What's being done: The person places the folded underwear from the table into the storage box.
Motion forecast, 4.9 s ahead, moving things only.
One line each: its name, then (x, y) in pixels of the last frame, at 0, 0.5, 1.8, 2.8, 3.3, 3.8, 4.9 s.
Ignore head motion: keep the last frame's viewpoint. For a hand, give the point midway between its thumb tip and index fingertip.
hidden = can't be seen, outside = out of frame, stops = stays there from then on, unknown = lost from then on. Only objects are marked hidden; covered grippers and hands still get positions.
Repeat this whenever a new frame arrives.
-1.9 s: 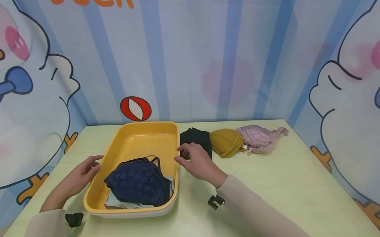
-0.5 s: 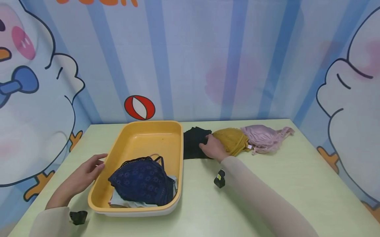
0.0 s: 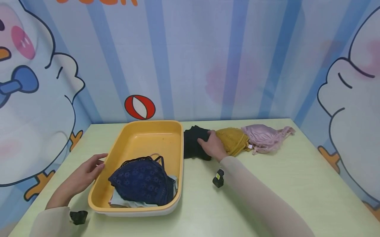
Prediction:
black folded underwear: (197, 142) (195, 142) (191, 118) (154, 139) (157, 147) stops
right hand: (202, 134) (198, 133) (197, 113) (161, 134) (163, 141) (162, 147) (180, 134)

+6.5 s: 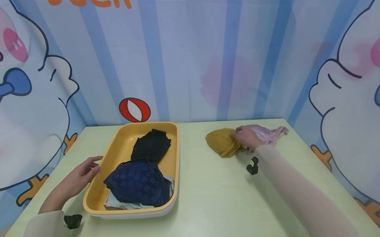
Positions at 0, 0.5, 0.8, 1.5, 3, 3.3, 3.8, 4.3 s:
mustard yellow bra: (223, 142) (216, 145) (214, 147) (212, 145) (192, 118) (181, 118) (160, 120) (149, 124)
right hand: (230, 130) (223, 137) (220, 139) (215, 137) (201, 119) (191, 119) (172, 122) (158, 126)

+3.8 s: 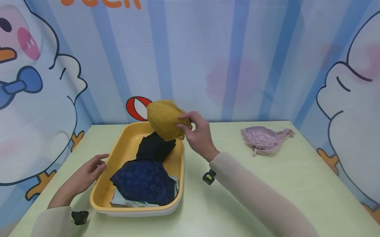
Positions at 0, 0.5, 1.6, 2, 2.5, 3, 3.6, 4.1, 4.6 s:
mustard yellow bra: (167, 120) (156, 124) (151, 145) stops
right hand: (179, 122) (164, 125) (162, 142) (169, 136) (190, 128) (207, 126) (229, 122) (249, 122) (264, 130)

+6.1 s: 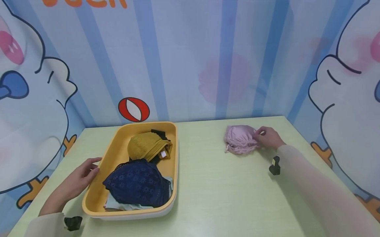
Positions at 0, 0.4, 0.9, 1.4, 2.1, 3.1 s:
pink satin bra: (242, 139) (240, 140) (235, 136) (229, 125) (210, 100) (153, 81)
right hand: (249, 134) (244, 135) (241, 130) (233, 123) (221, 106) (176, 94)

